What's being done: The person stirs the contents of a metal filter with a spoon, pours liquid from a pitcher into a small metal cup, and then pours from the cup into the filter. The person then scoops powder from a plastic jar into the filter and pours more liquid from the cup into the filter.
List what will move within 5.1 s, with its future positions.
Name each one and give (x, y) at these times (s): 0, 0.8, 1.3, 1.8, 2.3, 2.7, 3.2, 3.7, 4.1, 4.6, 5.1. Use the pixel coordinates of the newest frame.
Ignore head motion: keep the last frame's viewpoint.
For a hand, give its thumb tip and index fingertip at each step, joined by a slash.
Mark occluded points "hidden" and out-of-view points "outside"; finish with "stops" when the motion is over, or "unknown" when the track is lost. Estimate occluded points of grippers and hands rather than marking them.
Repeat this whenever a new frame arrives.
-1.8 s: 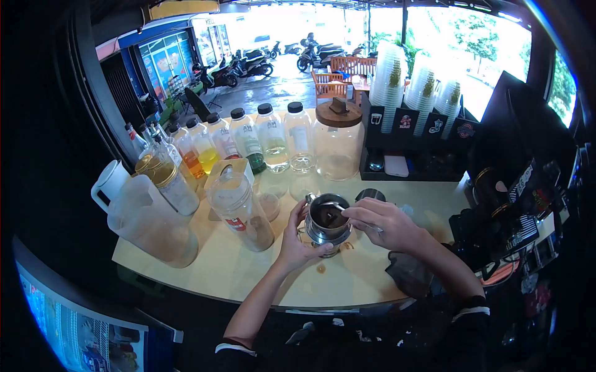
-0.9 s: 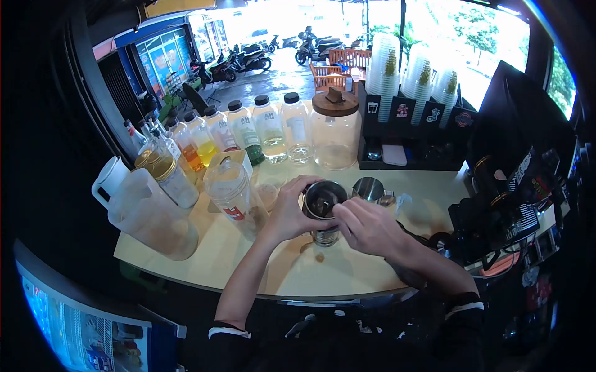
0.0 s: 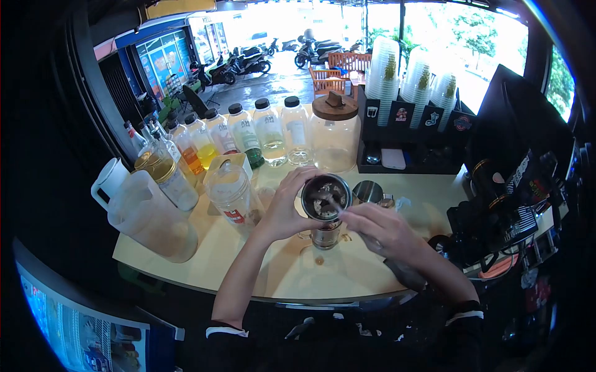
metal coffee drip filter: (326, 199) (329, 202) (327, 201) (328, 201) (335, 201) stops
metal spoon: (342, 213) (354, 217) (360, 208) (343, 225) (351, 219) (349, 217) (350, 218) (352, 220) (350, 218) (351, 218) (358, 217)
left hand: (326, 221)/(321, 171) (324, 222)/(333, 174) (324, 226)/(335, 176) (329, 223)/(328, 174) (333, 221)/(333, 178) (332, 219)/(333, 173) (332, 220)/(336, 174) (333, 219)/(338, 173) (334, 219)/(339, 173) (333, 221)/(338, 174) (335, 221)/(331, 174)
right hand: (353, 228)/(342, 212) (357, 229)/(349, 216) (366, 209)/(356, 210) (356, 236)/(339, 219) (355, 229)/(349, 213) (352, 229)/(347, 213) (356, 228)/(350, 214) (354, 228)/(350, 213) (350, 231)/(346, 214) (350, 231)/(348, 216) (357, 227)/(353, 211)

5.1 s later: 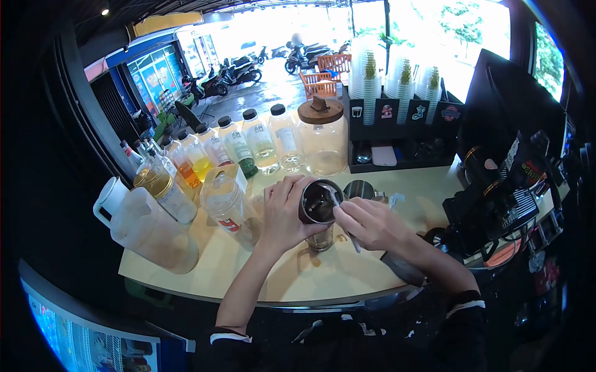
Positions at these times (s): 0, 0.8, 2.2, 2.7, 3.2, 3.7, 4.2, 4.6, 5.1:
metal coffee drip filter: (320, 203) (318, 200) (313, 198) (312, 202) (314, 208) stops
metal spoon: (343, 216) (337, 209) (343, 196) (346, 202) (340, 200) (324, 187) (281, 182) (271, 186) (272, 190)
small steel pitcher cup: (359, 193) (359, 193) (359, 193) (359, 193) (359, 193) (359, 198) (358, 201) (364, 183) (344, 172)
left hand: (324, 222)/(314, 177) (320, 222)/(309, 175) (315, 222)/(312, 174) (316, 223)/(309, 176) (320, 225)/(311, 180) (318, 195)/(319, 181) (284, 180)/(279, 177) (277, 183)/(268, 177) (278, 187)/(267, 181)
right hand: (343, 227)/(337, 211) (347, 230)/(332, 214) (345, 203)/(337, 198) (344, 206)/(335, 200) (339, 204)/(333, 193) (326, 195)/(318, 183) (377, 196)/(379, 201) (380, 170)/(383, 176) (347, 154)/(361, 154)

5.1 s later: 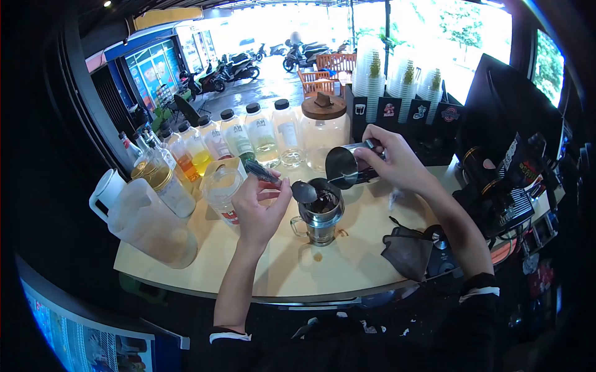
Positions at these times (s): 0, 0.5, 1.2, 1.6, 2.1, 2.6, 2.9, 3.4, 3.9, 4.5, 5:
metal spoon: (280, 181) (286, 184) (288, 184) (287, 182) (284, 180) (279, 184) (281, 183) (282, 183) (283, 186) (286, 187) (291, 187)
small steel pitcher cup: (352, 165) (337, 168) (333, 168) (336, 169) (335, 168) (329, 166) (335, 163) (333, 167) (329, 167) (345, 164) (358, 170)
right hand: (356, 148)/(369, 148) (339, 149)/(352, 147) (331, 153)/(345, 149) (333, 155)/(348, 151) (334, 154)/(348, 149) (326, 152)/(339, 146) (333, 150)/(345, 140) (333, 153)/(346, 146) (327, 157)/(338, 148) (342, 154)/(352, 144) (363, 153)/(377, 151)

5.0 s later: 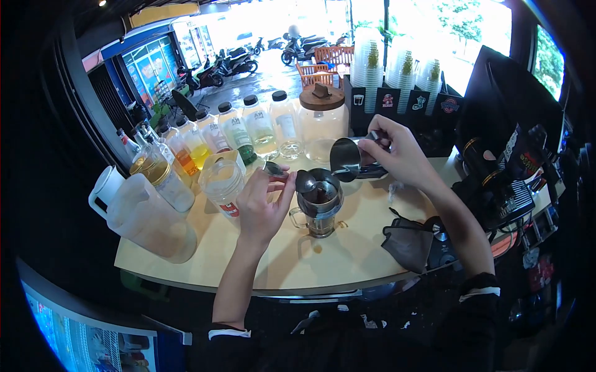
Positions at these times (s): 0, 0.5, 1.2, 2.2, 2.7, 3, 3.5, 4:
metal coffee drip filter: (319, 193) (319, 193) (319, 193) (318, 193) (320, 184) (318, 180) (321, 182) (322, 183)
metal spoon: (289, 177) (299, 177) (310, 179) (340, 188) (351, 177) (356, 179) (352, 186) (355, 180)
small steel pitcher cup: (357, 159) (371, 178) (359, 188) stops
left hand: (292, 173)/(284, 166) (299, 174)/(291, 170) (307, 177)/(301, 171) (336, 206)/(300, 175) (329, 203)/(300, 162) (324, 204)/(302, 159) (323, 207)/(309, 161) (325, 208)/(310, 161)
right hand: (361, 142)/(375, 141) (380, 160)/(385, 165) (375, 178)/(378, 177) (339, 189)/(334, 183) (353, 180)/(345, 175) (363, 174)/(349, 172) (363, 181)/(350, 183) (362, 174)/(349, 180)

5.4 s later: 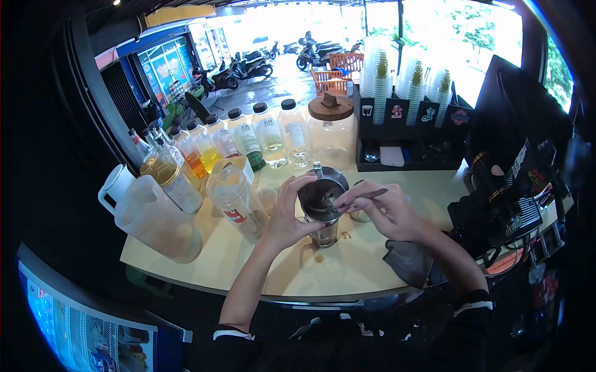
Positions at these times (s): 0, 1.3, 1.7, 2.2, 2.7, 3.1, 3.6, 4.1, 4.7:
metal spoon: (354, 199) (357, 184) (353, 188) (349, 190) (351, 190) (353, 187) (352, 186) (347, 196) (348, 191)
right hand: (360, 194)/(345, 199) (364, 172)/(354, 176) (361, 171)/(351, 177) (353, 177)/(345, 183) (356, 175)/(346, 182) (353, 175)/(344, 182) (352, 175)/(342, 183) (351, 193)/(341, 198) (351, 184)/(344, 191)

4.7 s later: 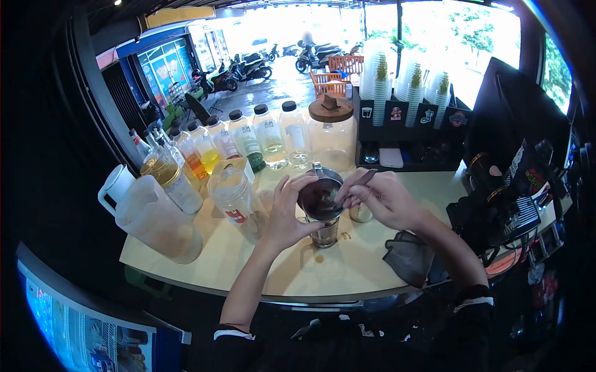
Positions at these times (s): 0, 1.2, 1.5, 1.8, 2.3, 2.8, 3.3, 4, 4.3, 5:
metal spoon: (349, 190) (347, 194) (355, 190) (392, 183) (377, 230) (353, 248) stops
small steel pitcher cup: (360, 207) (360, 207) (360, 207) (360, 207) (360, 207) (360, 207) (360, 207) (367, 190) (366, 169) (328, 162)
left hand: (324, 220)/(313, 175) (327, 221)/(318, 178) (324, 222)/(315, 176) (320, 215)/(304, 171) (322, 209)/(304, 172) (323, 209)/(302, 174) (324, 212)/(300, 177) (325, 215)/(304, 178) (324, 214)/(307, 177) (330, 217)/(313, 177)
right hand: (353, 183)/(345, 191) (349, 183)/(341, 188) (360, 179)/(349, 181) (412, 170)/(406, 164) (377, 233)/(372, 227) (362, 263)/(353, 254) (375, 225)/(368, 214) (383, 181)/(385, 184) (386, 159)/(391, 156) (336, 158)/(344, 148)

